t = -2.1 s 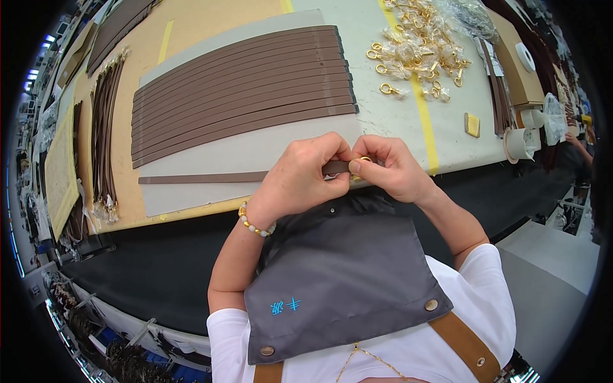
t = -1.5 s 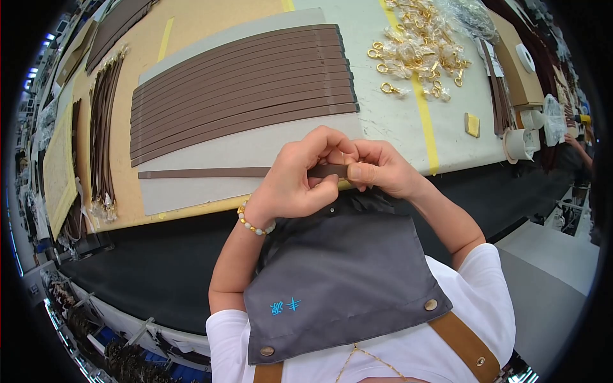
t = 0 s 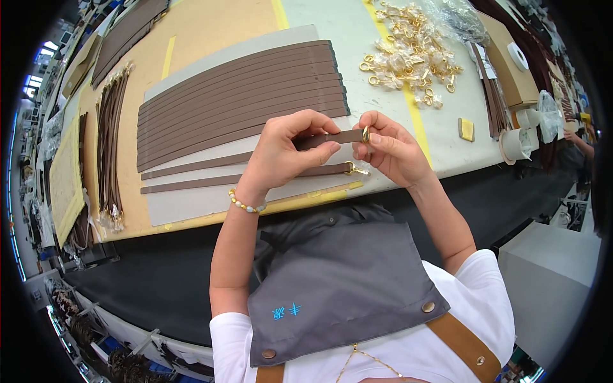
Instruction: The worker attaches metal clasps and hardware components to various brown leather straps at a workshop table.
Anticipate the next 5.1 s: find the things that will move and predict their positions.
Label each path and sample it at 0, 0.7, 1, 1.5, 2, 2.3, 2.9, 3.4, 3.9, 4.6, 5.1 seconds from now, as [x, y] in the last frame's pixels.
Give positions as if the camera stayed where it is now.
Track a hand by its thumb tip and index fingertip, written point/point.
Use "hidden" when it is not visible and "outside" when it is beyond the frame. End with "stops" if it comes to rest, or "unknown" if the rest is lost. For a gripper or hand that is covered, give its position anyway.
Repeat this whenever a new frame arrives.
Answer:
brown leather strap: [244, 157] [249, 170] [250, 172] [250, 177] [248, 178] [247, 179] [243, 181] [243, 172] [213, 176] stops
brown leather strap: [239, 133] [239, 133] [239, 133] [239, 133] [239, 133] [239, 133] [239, 133] [239, 133] [241, 142] [242, 153] [248, 159]
gold metal clasp: [366, 135] [357, 160] [358, 169] [348, 168] [348, 170] [349, 172] [349, 170] [360, 156] [358, 151] stops
gold metal clasp: [379, 81] [379, 81] [379, 81] [379, 81] [379, 81] [379, 81] [379, 81] [379, 81] [371, 106] [365, 120] [355, 143]
left hand: [335, 146]/[330, 133] [346, 169]/[345, 156] [343, 176]/[346, 166] [340, 175]/[335, 162] [343, 176]/[336, 162] [341, 177]/[335, 165] [341, 180]/[339, 163] [336, 167]/[336, 155] [321, 126]/[318, 116] [335, 134]/[329, 122] [344, 150]/[335, 139]
right hand: [374, 135]/[363, 125] [371, 152]/[361, 147] [357, 173]/[351, 168] [351, 166]/[354, 170] [350, 168]/[353, 172] [349, 170]/[353, 174] [349, 164]/[350, 175] [346, 156]/[349, 160] [382, 109]/[384, 105] [370, 129]/[372, 123] [373, 141]/[362, 128]

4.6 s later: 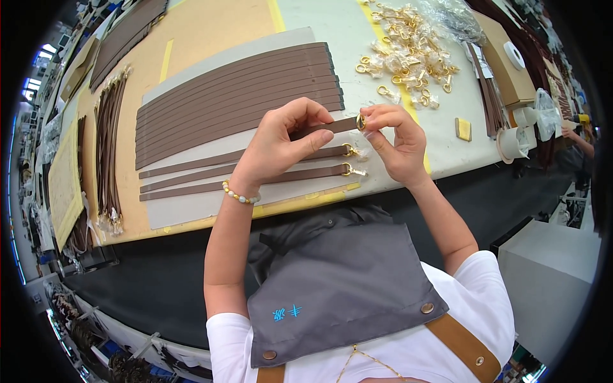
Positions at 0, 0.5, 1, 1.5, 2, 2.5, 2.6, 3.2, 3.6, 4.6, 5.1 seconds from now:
brown leather strap: [239, 155] [246, 161] [248, 168] [247, 173] [244, 172] [242, 173] [242, 172] [239, 171] [241, 161] [233, 163] [233, 163]
brown leather strap: [238, 127] [238, 127] [238, 127] [238, 127] [238, 127] [238, 127] [238, 127] [238, 127] [238, 127] [235, 132] [235, 140]
gold metal clasp: [362, 122] [352, 144] [359, 166] [348, 166] [347, 164] [355, 159] [358, 159] [357, 156] [353, 139] stops
gold metal clasp: [388, 94] [388, 94] [388, 94] [388, 94] [388, 94] [388, 94] [388, 94] [388, 94] [389, 91] [380, 113] [371, 108]
left hand: [333, 136]/[326, 124] [341, 151]/[332, 141] [349, 170]/[342, 165] [342, 172]/[335, 158] [338, 170]/[334, 158] [341, 172]/[341, 155] [339, 174]/[344, 154] [328, 165]/[342, 147] [319, 140]/[318, 137] [314, 117]/[311, 110] [312, 116]/[308, 112]
right hand: [367, 130]/[369, 124] [370, 142]/[359, 130] [358, 165]/[352, 164] [351, 165]/[356, 169] [350, 164]/[356, 168] [346, 164]/[346, 166] [344, 162]/[342, 166] [346, 161]/[347, 166] [391, 91]/[395, 86] [384, 117]/[388, 112] [375, 114]/[376, 108]

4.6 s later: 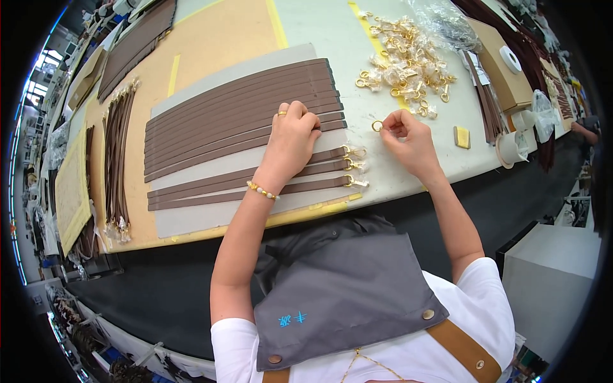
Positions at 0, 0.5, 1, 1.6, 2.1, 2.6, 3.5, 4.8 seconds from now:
brown leather strap: [241, 146] [242, 155] [250, 160] [255, 170] [256, 177] [254, 180] [254, 177] [240, 159]
gold metal clasp: [379, 126] [369, 123] [365, 132] [351, 157] [358, 172] [350, 172] [348, 174] hidden
left hand: [317, 132]/[314, 126] [315, 131]/[311, 127] [335, 139]/[330, 128] [343, 163]/[339, 152] [349, 180]/[353, 170] [344, 179]/[339, 164] [342, 181]/[345, 159] [317, 133]/[323, 126]
right hand: [384, 131]/[388, 125] [375, 128]/[376, 122] [372, 133]/[372, 124] [371, 150]/[359, 139] [352, 176]/[350, 177] [352, 167]/[356, 174] [347, 174]/[352, 176] [345, 127]/[344, 127]

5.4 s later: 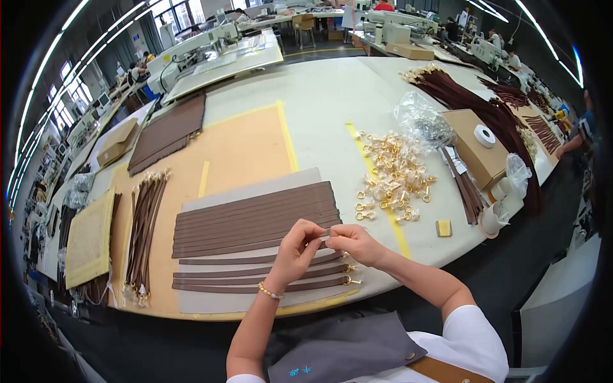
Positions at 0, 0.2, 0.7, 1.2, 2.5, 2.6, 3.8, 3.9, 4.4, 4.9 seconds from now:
brown leather strap: [255, 246] [255, 246] [255, 246] [255, 246] [255, 246] [255, 246] [271, 261] stops
gold metal clasp: [365, 215] [365, 215] [363, 212] [363, 213] [364, 213] [364, 212] [353, 236] [351, 243] [345, 256] [350, 259]
left hand: [320, 241]/[323, 234] [312, 242]/[313, 238] [319, 265]/[320, 260] outside [343, 232]/[341, 226] [337, 234]/[336, 228] [333, 249]/[330, 239] [334, 254]/[332, 244] [338, 260]/[339, 250] [338, 266]/[341, 257]
right hand: [328, 242]/[336, 250] [328, 240]/[336, 241] [363, 208]/[364, 200] [363, 218]/[365, 211] [365, 212]/[366, 212] [366, 212]/[366, 211] [361, 230]/[355, 229] [361, 235]/[354, 234] [357, 248]/[348, 245] [344, 263]/[344, 261]

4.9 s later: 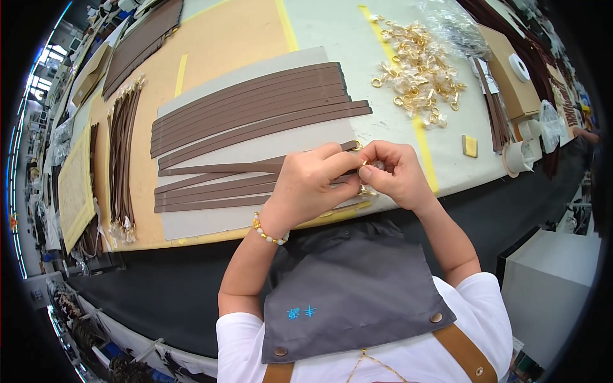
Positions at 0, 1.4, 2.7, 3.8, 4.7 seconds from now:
brown leather strap: [261, 168] [261, 180] [253, 152] stops
gold metal clasp: [365, 166] [365, 169] [362, 125] [365, 138] [365, 138]
left hand: [350, 175]/[355, 163] [349, 180]/[347, 167] [197, 158]/[191, 161] [257, 129]/[246, 98] [322, 113]/[320, 102]
right hand: [359, 171]/[357, 168] [355, 173]/[358, 177] [359, 122]/[369, 132] [358, 112]/[361, 107] [379, 92]/[379, 83]

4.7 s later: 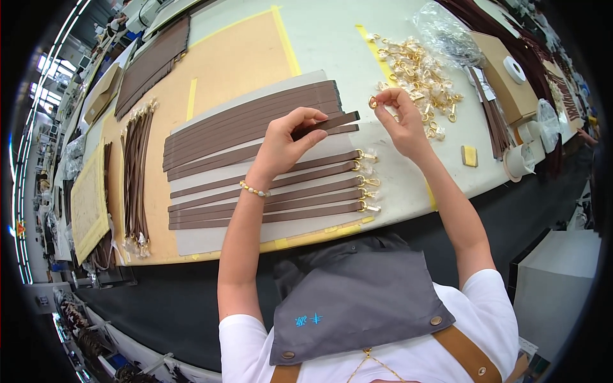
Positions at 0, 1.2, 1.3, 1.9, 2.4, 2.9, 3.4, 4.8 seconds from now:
brown leather strap: [257, 157] [260, 158] [260, 158] [264, 166] stops
gold metal clasp: [374, 103] [339, 133] [340, 137] [339, 145] [337, 145] [339, 146] [339, 145] [333, 151]
left hand: [323, 134]/[321, 125] [331, 137]/[328, 125] [331, 139]/[329, 128] [335, 153]/[329, 141] [333, 153]/[326, 143] [333, 154]/[329, 144] [335, 152]/[331, 142] [318, 151]/[331, 134]
right hand: [376, 110]/[375, 102] [347, 120]/[337, 118] [344, 124]/[335, 123] [339, 143]/[341, 146] [338, 143]/[342, 146] [338, 145]/[343, 146] [337, 142]/[340, 147] [333, 149]/[342, 150]

